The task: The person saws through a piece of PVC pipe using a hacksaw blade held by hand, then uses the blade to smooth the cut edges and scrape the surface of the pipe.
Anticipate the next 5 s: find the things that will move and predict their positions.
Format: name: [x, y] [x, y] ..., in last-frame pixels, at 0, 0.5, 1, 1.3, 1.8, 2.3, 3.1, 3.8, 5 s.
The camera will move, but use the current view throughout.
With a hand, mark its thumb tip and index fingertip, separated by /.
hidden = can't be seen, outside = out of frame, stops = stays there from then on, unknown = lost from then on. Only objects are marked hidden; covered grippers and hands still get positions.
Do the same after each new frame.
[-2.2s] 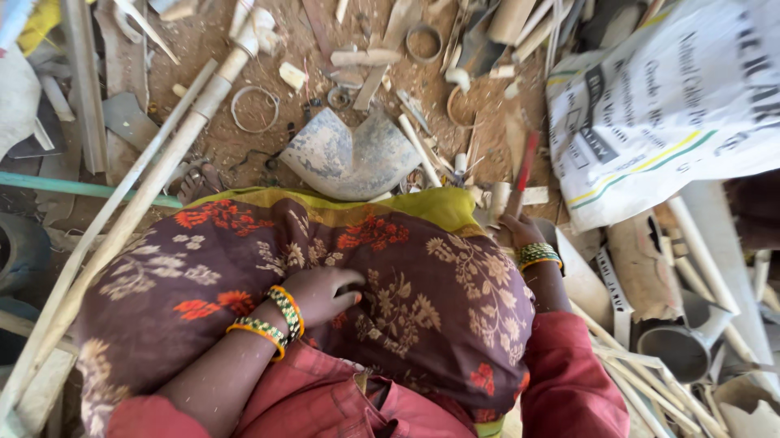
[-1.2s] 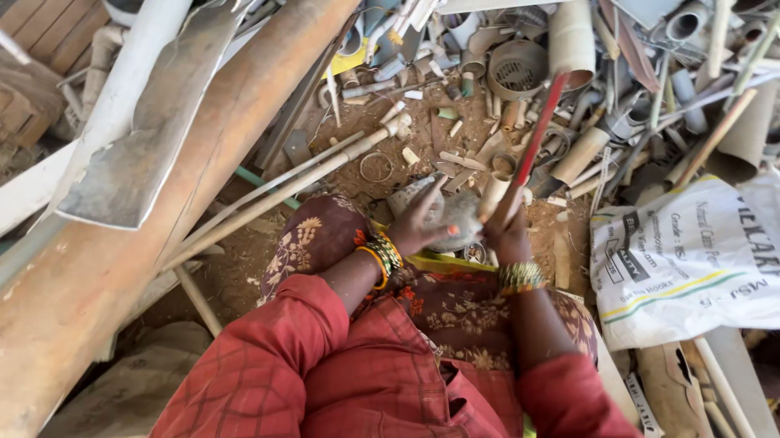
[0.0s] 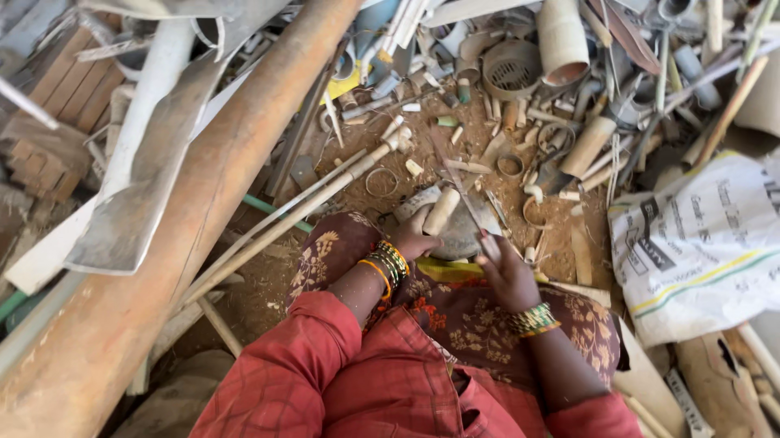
red hacksaw blade: [461, 192] [482, 204] [475, 205] [471, 205] [445, 209] [420, 212] [450, 187] [473, 182] [427, 200]
short cream PVC pipe piece: [441, 212] [451, 220] [449, 222] [449, 219] [445, 220] [445, 224] [444, 233] [441, 221] [439, 227]
left hand: [441, 238]/[441, 205] [443, 245]/[445, 215] [442, 245]/[443, 210] [444, 245]/[448, 213] [439, 242]/[446, 217] [438, 240]/[447, 227] [433, 232]/[455, 225] [434, 217]/[449, 219] [429, 218]/[438, 225]
right hand: [482, 258]/[496, 233] [477, 251]/[488, 226] [474, 257]/[483, 227] [473, 253]/[483, 223] [469, 258]/[479, 230] [460, 265]/[465, 238] [473, 258]/[484, 227] [476, 245]/[489, 223] [462, 265]/[464, 229]

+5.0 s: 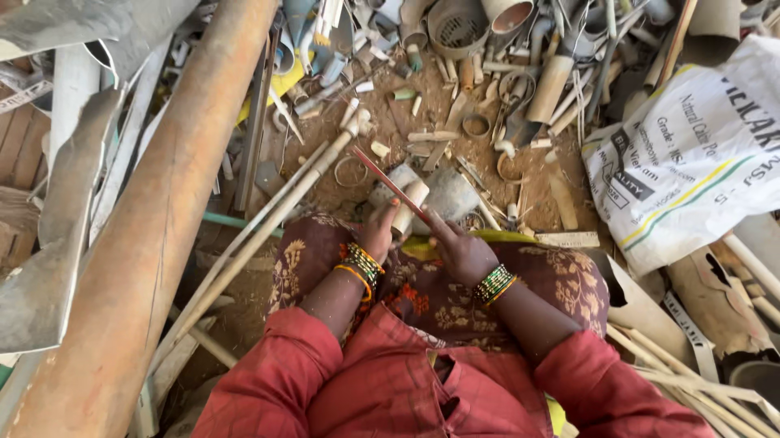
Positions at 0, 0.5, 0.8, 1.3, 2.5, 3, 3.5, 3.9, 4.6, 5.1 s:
red hacksaw blade: [389, 183] [389, 179] [396, 175] [380, 191] [392, 190] [391, 180] [391, 183] [417, 165] hidden hidden
short cream PVC pipe piece: [408, 207] [409, 211] [412, 205] [404, 204] [413, 213] [413, 210] [417, 210] [421, 217] [406, 208] [409, 208]
left hand: [395, 200]/[407, 205] [396, 202]/[407, 204] [401, 204]/[408, 203] [411, 222]/[401, 207] [415, 233]/[408, 209] [416, 231]/[411, 207] [417, 230]/[412, 208] [423, 230]/[417, 211] [392, 198]/[408, 199] [399, 204]/[407, 200]
right hand: [437, 240]/[431, 204] [434, 253]/[428, 206] [439, 237]/[433, 201] [435, 246]/[422, 210] [433, 239]/[427, 204] [430, 238]/[427, 201] [437, 239]/[430, 203] [445, 228]/[446, 196] [439, 232]/[435, 199] [441, 232]/[429, 202]

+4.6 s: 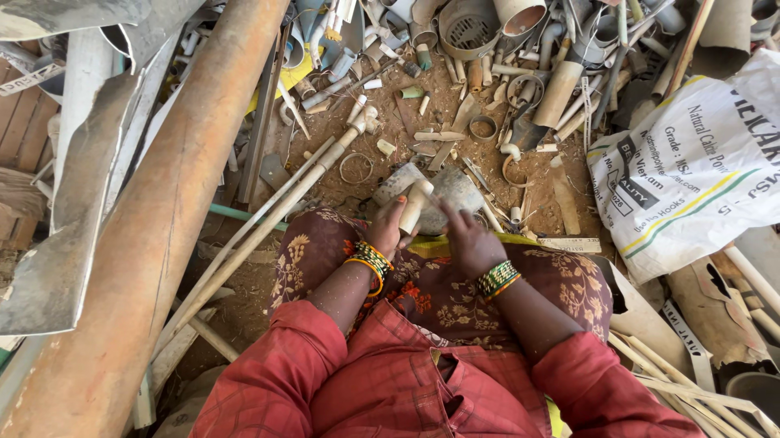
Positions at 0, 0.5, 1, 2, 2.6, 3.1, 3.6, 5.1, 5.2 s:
red hacksaw blade: hidden hidden [393, 185] hidden [429, 148] [437, 153] [444, 158] hidden hidden
left hand: [400, 196]/[416, 198] [407, 202]/[415, 199] [423, 225]/[424, 206] [420, 227]/[418, 197] [429, 228]/[425, 191] [425, 226]/[419, 191] stops
right hand: [446, 232]/[444, 198] [448, 232]/[437, 201] [436, 238]/[432, 203] [436, 264]/[437, 206] [457, 218]/[464, 180] [446, 245]/[440, 221] [460, 217]/[466, 177] [457, 225]/[445, 199] [454, 226]/[447, 202]

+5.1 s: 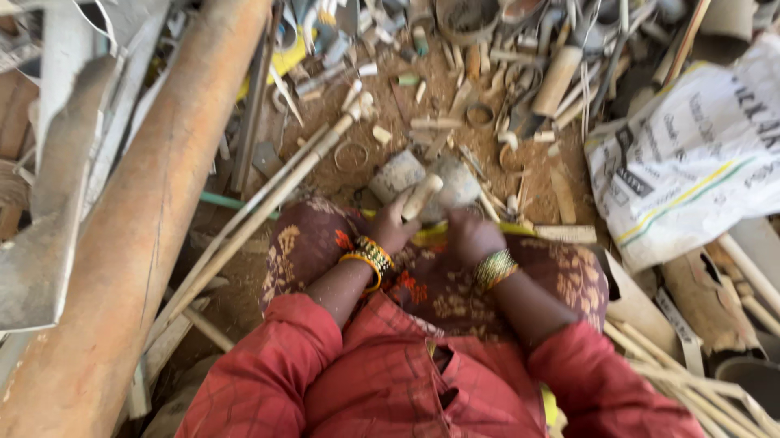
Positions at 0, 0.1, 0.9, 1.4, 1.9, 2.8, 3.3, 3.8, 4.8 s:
red hacksaw blade: hidden hidden [418, 165] [403, 178] [387, 191] [397, 185] [399, 193] [406, 178] [419, 167]
short cream PVC pipe piece: [420, 197] [420, 202] [419, 201] [419, 200] [417, 196] [417, 201] [419, 200] [416, 199] [420, 219]
right hand: [452, 219]/[441, 193] [450, 221]/[443, 196] [450, 216]/[440, 187] [449, 227]/[437, 195] [441, 235]/[427, 200] [442, 231]/[431, 202] [445, 232]/[430, 203] [443, 220]/[435, 193] [447, 215]/[444, 186]

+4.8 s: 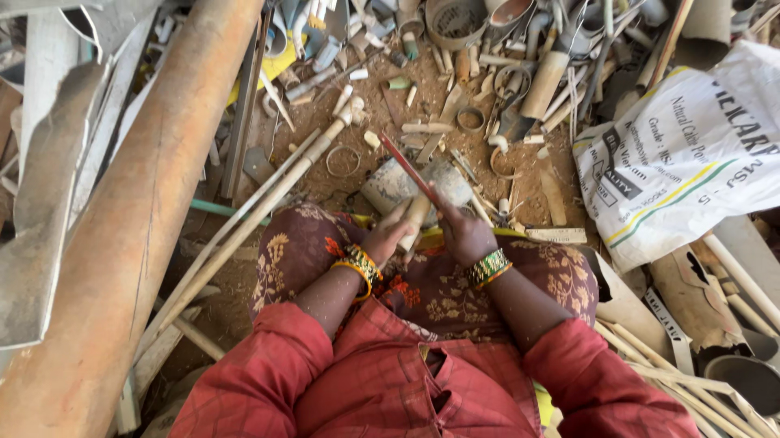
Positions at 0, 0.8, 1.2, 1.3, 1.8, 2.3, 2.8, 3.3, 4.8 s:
red hacksaw blade: [411, 170] [402, 181] [396, 188] [404, 181] [393, 187] [405, 182] [410, 167] [413, 172] [385, 205]
left hand: [409, 227]/[414, 198] [398, 215]/[411, 218] [401, 218]/[414, 207] [401, 219]/[413, 202] [407, 223]/[411, 207] [408, 222]/[418, 198] [411, 219]/[420, 196] [393, 203]/[412, 185] [399, 206]/[410, 196]
right hand: [440, 217]/[436, 188] [434, 223]/[429, 193] [431, 228]/[424, 197] [436, 222]/[429, 193] [436, 226]/[428, 196] [434, 223]/[429, 192] [438, 217]/[437, 186] [439, 217]/[436, 186] [429, 235]/[419, 207]

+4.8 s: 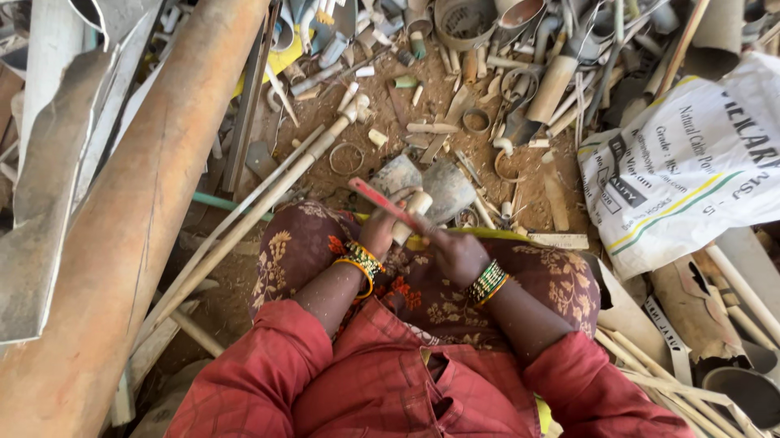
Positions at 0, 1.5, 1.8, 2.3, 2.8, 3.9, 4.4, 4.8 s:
red hacksaw blade: [389, 206] [390, 201] [392, 200] [407, 179] [395, 196] [403, 189] [401, 190] [384, 199]

